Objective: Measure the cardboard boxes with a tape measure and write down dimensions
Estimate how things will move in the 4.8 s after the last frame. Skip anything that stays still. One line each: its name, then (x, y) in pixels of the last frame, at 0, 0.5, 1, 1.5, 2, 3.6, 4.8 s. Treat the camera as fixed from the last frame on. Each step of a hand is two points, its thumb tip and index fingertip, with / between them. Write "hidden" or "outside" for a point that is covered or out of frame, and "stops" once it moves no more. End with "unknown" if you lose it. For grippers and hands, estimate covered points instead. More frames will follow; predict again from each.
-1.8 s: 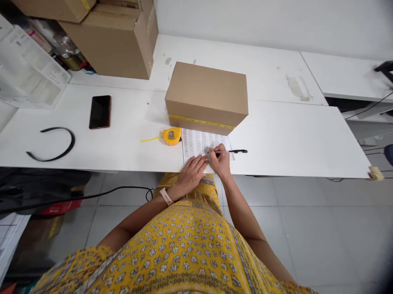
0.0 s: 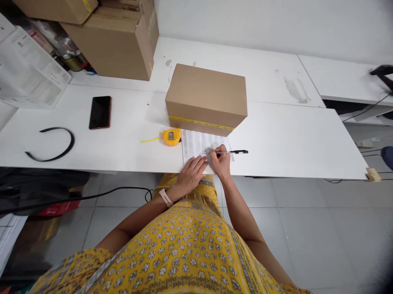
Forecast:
yellow tape measure: (172, 136) (172, 136) (174, 137) (201, 145) (178, 77) (157, 81) (208, 131)
pen with black cap: (232, 152) (244, 158) (245, 151) (253, 156) stops
left hand: (205, 174)/(208, 163) (205, 173)/(208, 165) (176, 144)/(172, 132) (203, 146)/(202, 138) (180, 63)/(172, 67) (161, 77)/(163, 72) (217, 124)/(213, 127)
right hand: (211, 150)/(216, 155) (230, 146)/(230, 150) (257, 150)/(252, 140) (213, 137)/(208, 143) (262, 76)/(257, 96) (258, 72)/(255, 88) unknown

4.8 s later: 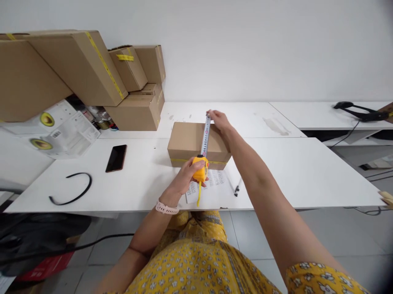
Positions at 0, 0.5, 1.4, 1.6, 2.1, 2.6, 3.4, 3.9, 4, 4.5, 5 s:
yellow tape measure: (200, 169) (164, 155) (201, 197) (201, 198) (202, 197) (162, 174) (191, 211) (204, 218) (202, 214) (184, 137) (181, 138)
small cardboard box with yellow tape: (198, 145) (199, 146) (202, 143) (202, 143) (202, 143) (202, 155) (198, 144) stops
left hand: (205, 163)/(205, 165) (165, 151)/(165, 150) (209, 200)/(204, 187) (211, 203)/(205, 188) (210, 204)/(206, 188) (161, 174)/(161, 166) (197, 228)/(196, 196) (210, 241)/(206, 195) (209, 230)/(204, 189) (189, 143)/(187, 129) (221, 213)/(219, 193)

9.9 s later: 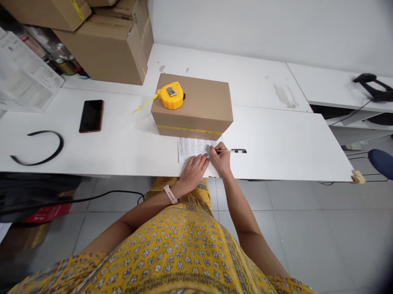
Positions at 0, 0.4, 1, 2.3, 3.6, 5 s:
yellow tape measure: (171, 96) (171, 96) (171, 96) (171, 96) (175, 97) (144, 84)
pen with black cap: (230, 150) (229, 150) (230, 150) (230, 150) (241, 183) (241, 183)
left hand: (202, 172)/(208, 159) (202, 172)/(209, 159) (201, 172)/(209, 159) (202, 172)/(208, 159) (182, 109)/(175, 82) (146, 71)/(147, 76)
right hand: (211, 146)/(217, 153) (211, 147)/(217, 153) (211, 146)/(217, 153) (213, 147)/(218, 153) (251, 153)/(250, 143) (233, 97)/(232, 106)

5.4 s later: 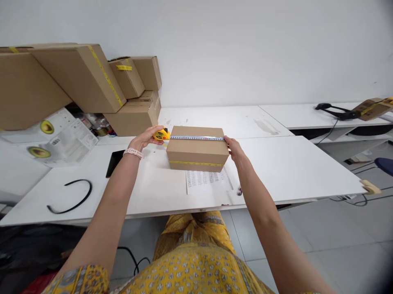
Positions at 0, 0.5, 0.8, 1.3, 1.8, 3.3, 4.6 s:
yellow tape measure: (162, 135) (162, 134) (162, 134) (197, 194) (204, 185) (210, 197) (203, 200)
small cardboard box with yellow tape: (197, 148) (197, 148) (197, 148) (197, 148) (197, 148) (209, 146) (210, 148)
left hand: (166, 127)/(166, 131) (166, 127)/(167, 131) (167, 127)/(167, 132) (201, 190)/(204, 183) (210, 168)/(212, 176) (216, 193)/(215, 189) (211, 206)/(206, 191)
right hand: (223, 136)/(225, 141) (222, 137)/(225, 139) (223, 137)/(224, 141) (217, 120)/(217, 125) (204, 125)/(205, 132) (232, 124)/(225, 123) (222, 133)/(222, 130)

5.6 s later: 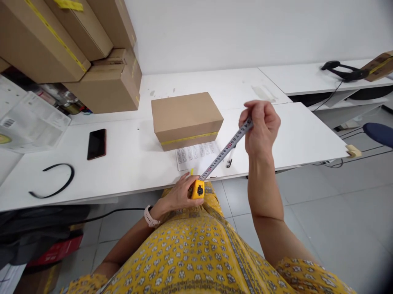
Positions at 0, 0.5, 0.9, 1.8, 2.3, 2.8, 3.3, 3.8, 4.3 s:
yellow tape measure: (197, 190) (177, 152) (172, 113) (169, 116) stops
pen with black cap: (230, 159) (230, 159) (236, 158) (222, 145) (219, 143) stops
left hand: (203, 203)/(203, 180) (184, 163)/(171, 138) (177, 117)/(172, 104) (209, 178)/(210, 164) unknown
right hand: (261, 102)/(239, 103) (235, 146)/(236, 146) (236, 147)/(233, 144) (214, 146)/(214, 153) (209, 150)/(213, 154) (209, 150)/(215, 155) stops

